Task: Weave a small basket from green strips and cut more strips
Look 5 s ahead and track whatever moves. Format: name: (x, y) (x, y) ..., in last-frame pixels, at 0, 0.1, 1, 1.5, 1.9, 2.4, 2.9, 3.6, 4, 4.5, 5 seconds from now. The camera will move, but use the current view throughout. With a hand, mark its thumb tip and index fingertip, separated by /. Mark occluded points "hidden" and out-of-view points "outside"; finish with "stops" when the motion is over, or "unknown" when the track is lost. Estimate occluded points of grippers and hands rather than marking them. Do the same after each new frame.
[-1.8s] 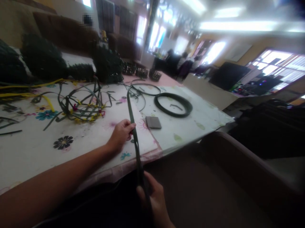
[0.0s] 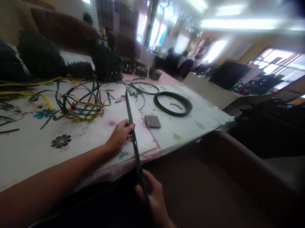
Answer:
dark scissors: (142, 177) (143, 175) (142, 176) (143, 177) (143, 175) (143, 177) (145, 173) (145, 172) (145, 171) stops
right hand: (136, 186)/(137, 172) (137, 185)/(138, 170) (135, 185)/(136, 170) (136, 184)/(135, 172) (137, 183)/(137, 168) (137, 184)/(135, 171) (138, 179)/(137, 166) (138, 179)/(137, 167) (139, 177)/(137, 171) (139, 175)/(137, 165) (138, 177)/(134, 168)

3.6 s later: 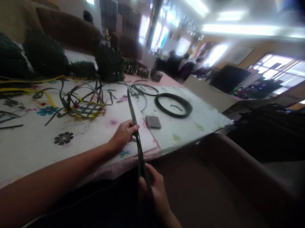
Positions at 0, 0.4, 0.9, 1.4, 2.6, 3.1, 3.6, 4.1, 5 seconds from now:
left hand: (141, 126)/(136, 129) (139, 123)/(134, 127) (140, 125)/(135, 129) (137, 121)/(131, 126) (138, 124)/(132, 130) stops
right hand: (139, 177)/(138, 166) (139, 175)/(137, 169) (139, 173)/(137, 164) (138, 175)/(135, 167) (136, 172)/(136, 162) (138, 171)/(138, 160) (138, 175)/(138, 166) stops

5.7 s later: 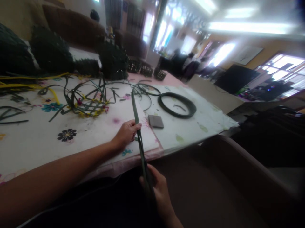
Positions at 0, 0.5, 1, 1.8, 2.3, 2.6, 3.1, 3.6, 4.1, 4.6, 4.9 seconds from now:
dark scissors: (147, 172) (147, 173) (148, 176) (147, 177) (148, 174) (148, 177) (148, 174) (148, 176) stops
right hand: (140, 177)/(140, 167) (139, 180)/(140, 169) (140, 181)/(140, 172) (140, 183)/(140, 173) (142, 181)/(142, 170) (141, 184)/(140, 172) (141, 183)/(142, 169) (140, 183)/(142, 171) (142, 186)/(143, 173) (143, 183)/(143, 171) (142, 186)/(142, 173)

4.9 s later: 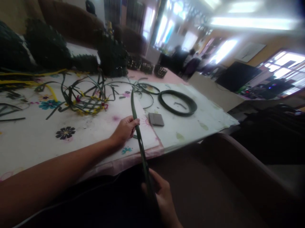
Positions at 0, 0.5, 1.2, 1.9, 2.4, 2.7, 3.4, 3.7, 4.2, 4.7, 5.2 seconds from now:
left hand: (140, 120)/(136, 125) (144, 124)/(140, 129) (143, 123)/(139, 129) (142, 123)/(138, 128) (141, 121)/(136, 126) (142, 124)/(138, 129) (145, 126)/(141, 130) (141, 121)/(136, 125) (145, 124)/(140, 129) (144, 124)/(139, 128) (142, 123)/(138, 127)

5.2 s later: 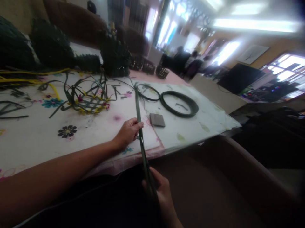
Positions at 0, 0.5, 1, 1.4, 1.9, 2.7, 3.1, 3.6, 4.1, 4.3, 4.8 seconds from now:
long green strip: (140, 129) (128, 108) (131, 111) (136, 119) (136, 120) (139, 124) stops
dark scissors: (149, 174) (146, 173) (144, 164) (147, 163) (147, 164) (148, 164) (145, 169) (147, 168) (145, 167) stops
left hand: (144, 123)/(139, 127) (132, 99)/(131, 103) (134, 104)/(132, 109) (140, 114)/(137, 118) (140, 115)/(137, 120) (143, 120)/(139, 126) (141, 115)/(137, 121) (142, 117)/(139, 123) (143, 118)/(137, 124) stops
right hand: (142, 181)/(141, 170) (143, 188)/(145, 171) (140, 178)/(137, 163) (140, 172)/(139, 161) (140, 172)/(139, 160) (141, 170)/(140, 159) (139, 177)/(139, 163) (139, 176)/(138, 164) (138, 173)/(139, 161) (138, 173)/(137, 164) (137, 172)/(139, 160)

